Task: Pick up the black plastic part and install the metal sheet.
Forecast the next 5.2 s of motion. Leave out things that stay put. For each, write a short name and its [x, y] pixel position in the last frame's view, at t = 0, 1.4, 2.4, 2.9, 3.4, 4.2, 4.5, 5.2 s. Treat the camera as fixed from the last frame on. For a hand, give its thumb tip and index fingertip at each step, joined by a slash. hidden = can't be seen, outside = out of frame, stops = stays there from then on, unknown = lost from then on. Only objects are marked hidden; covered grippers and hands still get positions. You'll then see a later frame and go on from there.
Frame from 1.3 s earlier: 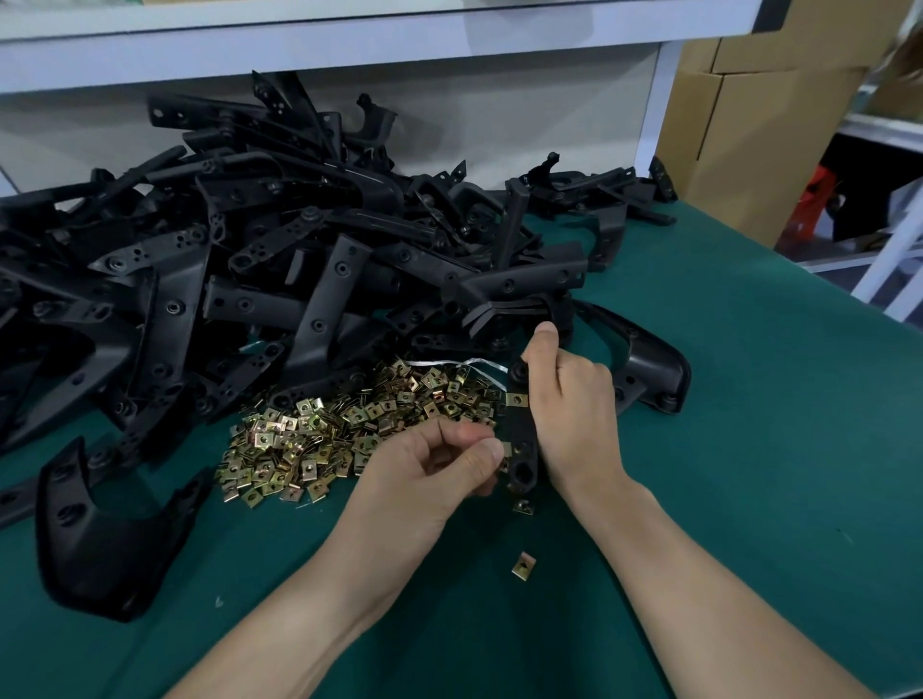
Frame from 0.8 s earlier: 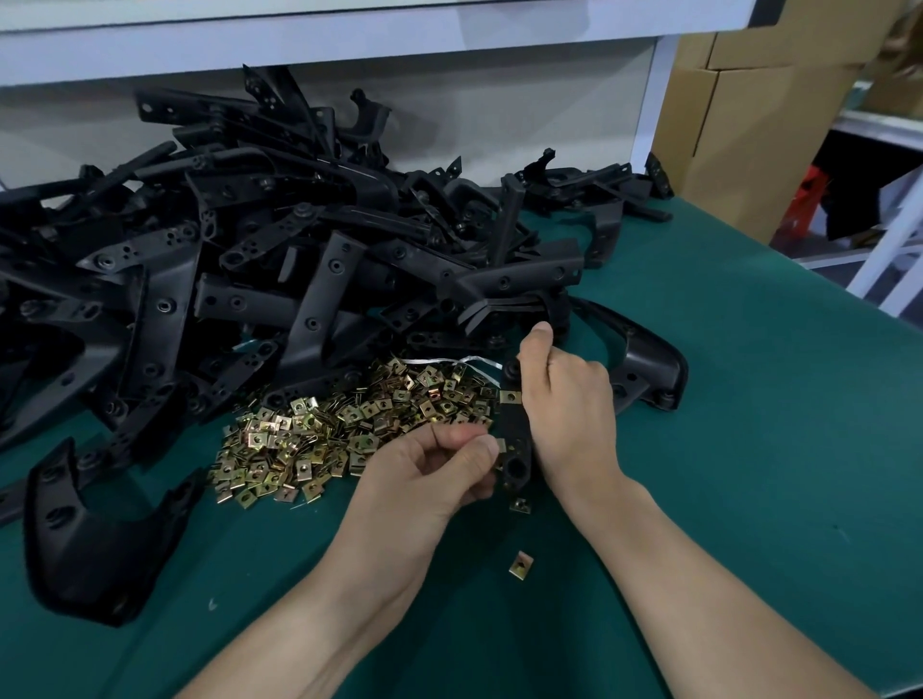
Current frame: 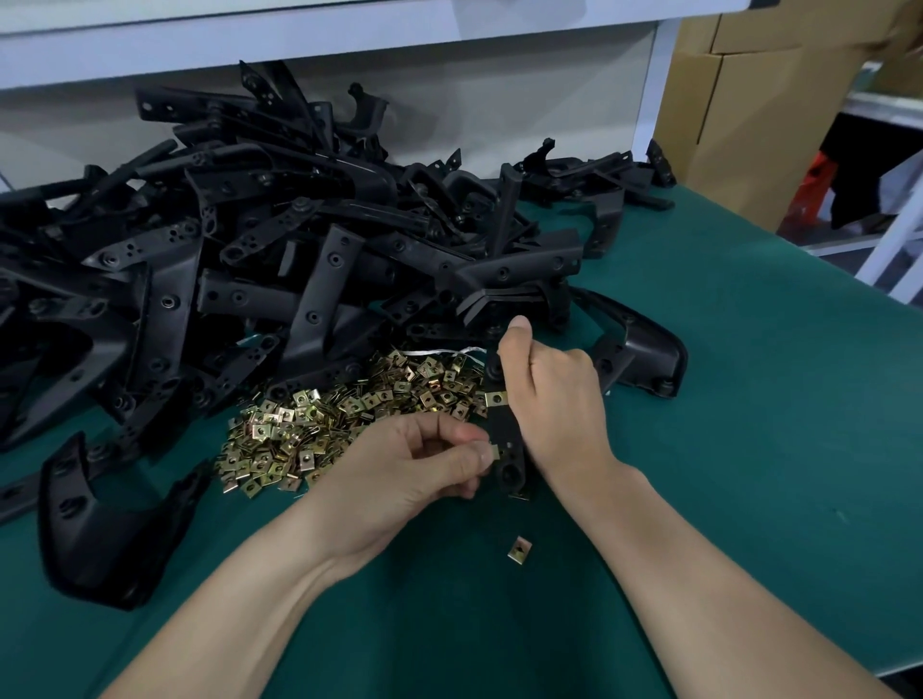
left hand: [496, 460]/[493, 450] [479, 439]/[495, 452] [488, 441]/[497, 455] [491, 446]/[489, 470] [497, 442]/[490, 475] [487, 439]/[486, 475] [488, 442]/[489, 474] [487, 425]/[482, 470]
right hand: [509, 323]/[522, 395] [520, 314]/[529, 393] [521, 314]/[509, 387] [524, 318]/[507, 385] [530, 319]/[507, 380] [533, 315]/[503, 375] [529, 318]/[501, 373] [532, 320]/[494, 368]

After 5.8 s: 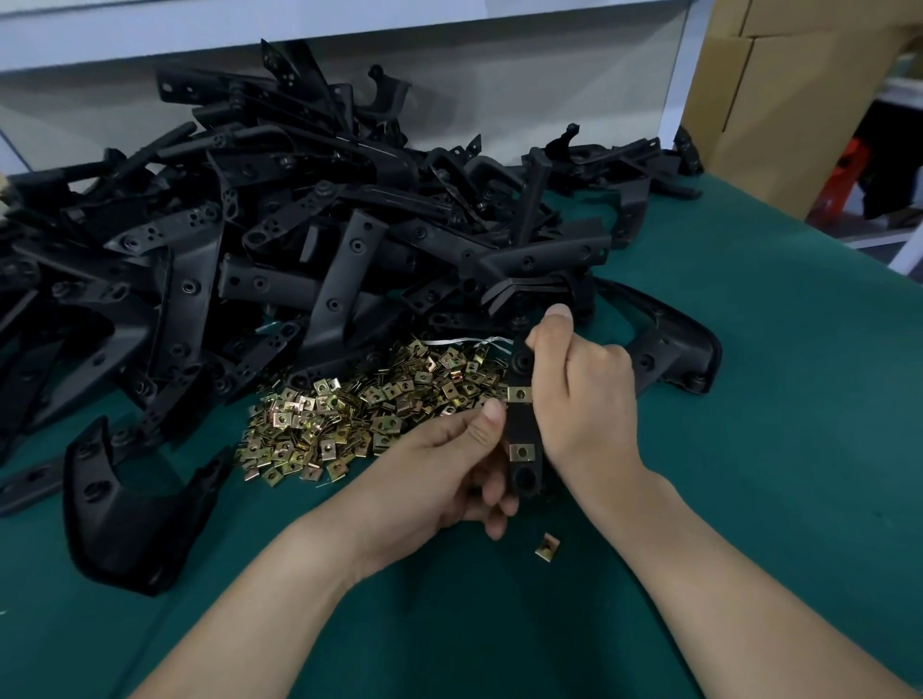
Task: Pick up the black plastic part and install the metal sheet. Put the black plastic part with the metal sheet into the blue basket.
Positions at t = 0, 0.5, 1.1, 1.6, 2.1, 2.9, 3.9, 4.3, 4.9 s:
black plastic bracket: [522, 424] [508, 445] [533, 416] [531, 418] [509, 391] outside hidden hidden hidden
brass metal clip: [522, 453] [511, 475] [531, 444] [532, 446] [497, 414] hidden hidden hidden hidden
left hand: [505, 404]/[523, 463] [501, 416]/[525, 475] [513, 427]/[522, 468] [522, 434]/[526, 460] [490, 406]/[499, 421] outside unknown
right hand: [559, 313]/[535, 368] [525, 319]/[535, 406] [556, 301]/[563, 388] [551, 305]/[564, 390] [551, 319]/[547, 364] outside [711, 475]/[704, 402] [450, 384]/[468, 314] [471, 345]/[467, 303]

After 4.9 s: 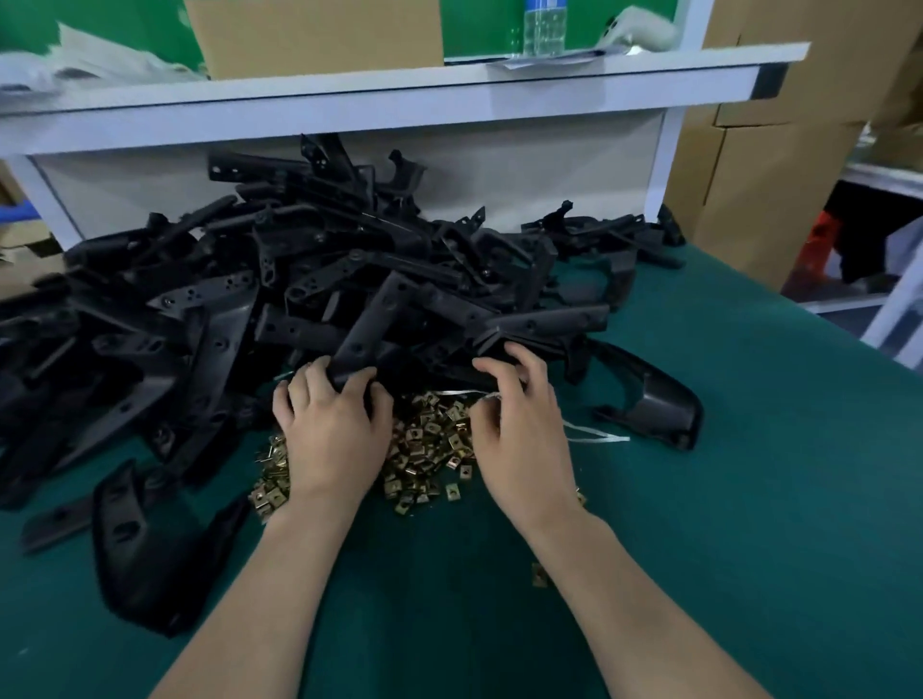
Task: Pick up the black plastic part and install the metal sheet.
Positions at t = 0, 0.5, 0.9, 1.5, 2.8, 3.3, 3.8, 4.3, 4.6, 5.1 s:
black plastic bracket: [368, 329] [385, 307] [461, 389] [462, 386] [549, 456] [525, 466] [523, 457] [591, 412] [622, 401] [489, 475]
brass metal clip: hidden hidden hidden hidden hidden hidden [480, 423] [535, 445] [568, 458] hidden
left hand: [371, 391]/[363, 375] [350, 378]/[373, 364] [394, 409]/[420, 414] [394, 397]/[426, 410] [529, 474]/[520, 458] [446, 457]/[440, 454] [479, 433]/[498, 414] [492, 435]/[511, 444] [552, 441]/[570, 452] [448, 419]/[466, 422]
right hand: [477, 401]/[473, 363] [506, 372]/[493, 345] [489, 385]/[495, 363] [555, 378]/[569, 364] [557, 372]/[532, 424] [529, 398]/[532, 453] [534, 384]/[524, 436] [629, 332]/[566, 363] [659, 327]/[593, 360] [485, 387]/[481, 444]

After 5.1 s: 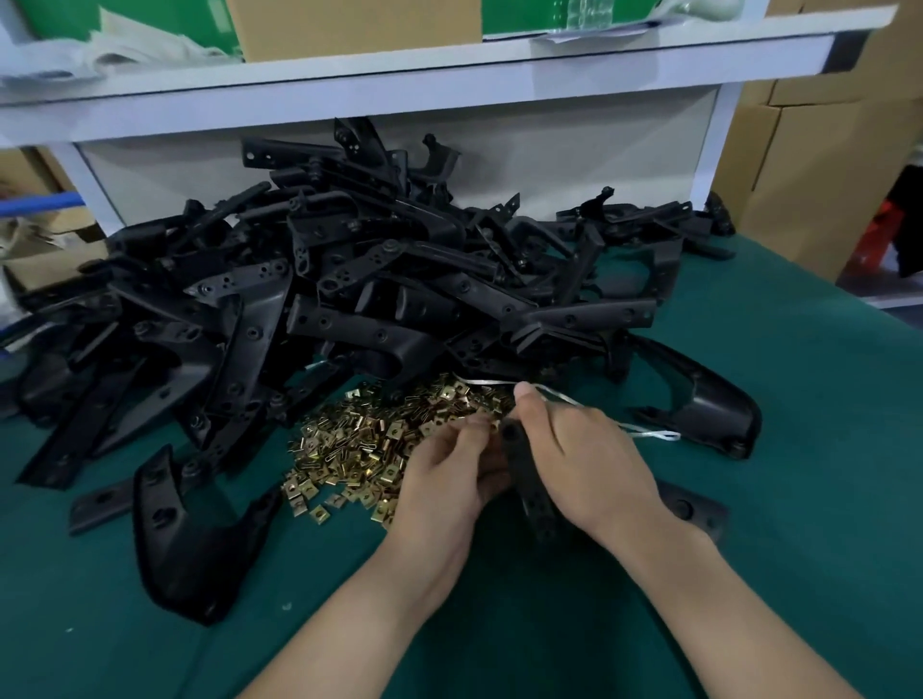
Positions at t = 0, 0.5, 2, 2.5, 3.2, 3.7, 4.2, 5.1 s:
black plastic bracket: [529, 478] [546, 463] [561, 471] [561, 480] [562, 473] [552, 472] [564, 454] [551, 466]
brass metal clip: hidden hidden [533, 449] [534, 460] [540, 448] [531, 440] [545, 421] [539, 434]
left hand: [484, 416]/[503, 420] [514, 433]/[537, 431] [529, 450]/[532, 461] [531, 463]/[528, 469] [531, 442]/[538, 453] [516, 430]/[530, 443] [513, 421]/[548, 418] [523, 432]/[553, 430]
right hand: [526, 385]/[518, 443] [550, 369]/[539, 422] [556, 372]/[530, 420] [552, 380]/[527, 428] [562, 376]/[529, 421] [560, 377]/[524, 411] [582, 354]/[529, 396] [571, 369]/[522, 406]

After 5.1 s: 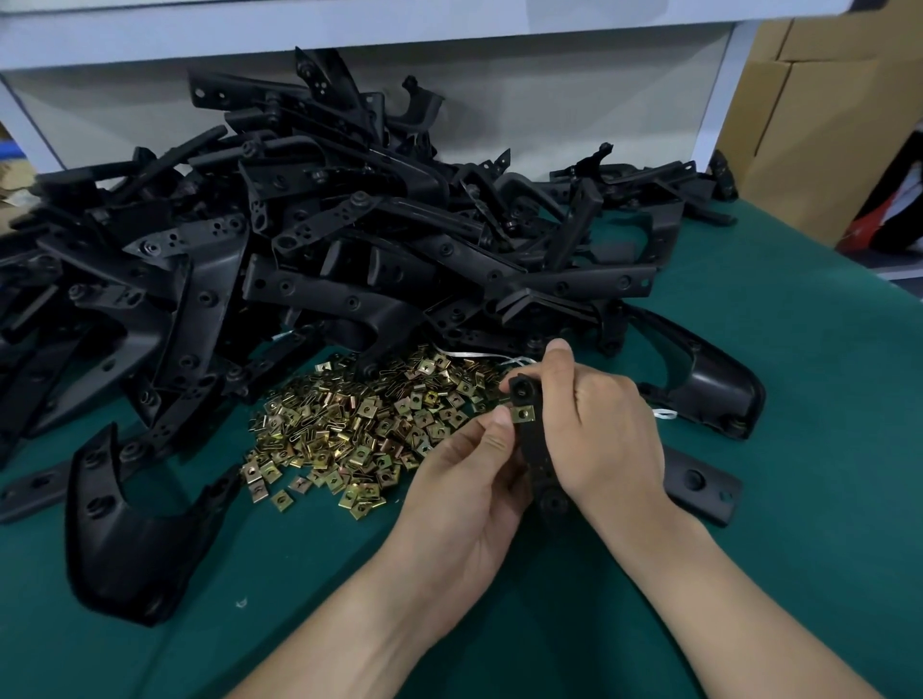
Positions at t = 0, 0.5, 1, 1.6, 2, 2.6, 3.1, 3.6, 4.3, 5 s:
black plastic bracket: [537, 448] [536, 452] [539, 449] [541, 431] [549, 450] [569, 422] stops
brass metal clip: [524, 414] [526, 419] [527, 416] [531, 398] [536, 418] [560, 390] stops
left hand: [506, 411]/[540, 409] [510, 416]/[546, 418] [490, 395]/[497, 427] [418, 410]/[411, 405] [418, 397]/[413, 397] [541, 460]/[555, 438] [533, 428]/[560, 456] [545, 434]/[564, 469] [542, 444]/[569, 457] [549, 446]/[570, 466]
right hand: [561, 342]/[506, 383] [560, 345]/[500, 382] [569, 335]/[503, 375] [570, 324]/[517, 367] [565, 339]/[540, 400] [599, 321]/[585, 392] [607, 319]/[568, 383] [602, 323]/[559, 374] [609, 322]/[563, 383] [611, 321]/[554, 369]

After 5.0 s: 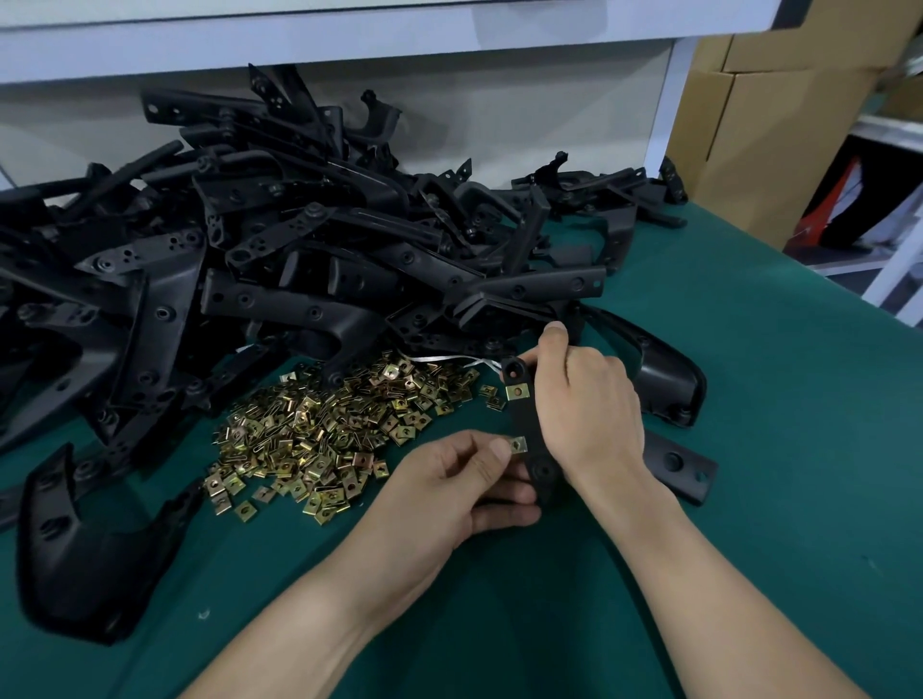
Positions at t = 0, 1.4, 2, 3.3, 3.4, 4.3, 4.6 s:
black plastic bracket: [528, 421] [517, 425] [520, 416] [507, 446] [506, 445] [507, 430] [482, 419]
brass metal clip: [516, 391] [510, 396] [511, 389] [495, 418] [496, 417] [460, 386] [446, 374]
brass metal clip: [516, 445] [521, 448] [524, 441] [517, 474] [515, 472] [514, 421] [501, 368]
left hand: [505, 441]/[527, 460] [509, 443]/[523, 469] [515, 437]/[535, 458] [496, 421]/[528, 471] [496, 420]/[525, 467] [477, 410]/[473, 393] [458, 376]/[455, 373]
right hand: [560, 320]/[511, 368] [550, 323]/[500, 371] [550, 323]/[507, 375] [519, 355]/[501, 395] [518, 358]/[504, 400] [552, 310]/[484, 348] [518, 317]/[463, 317]

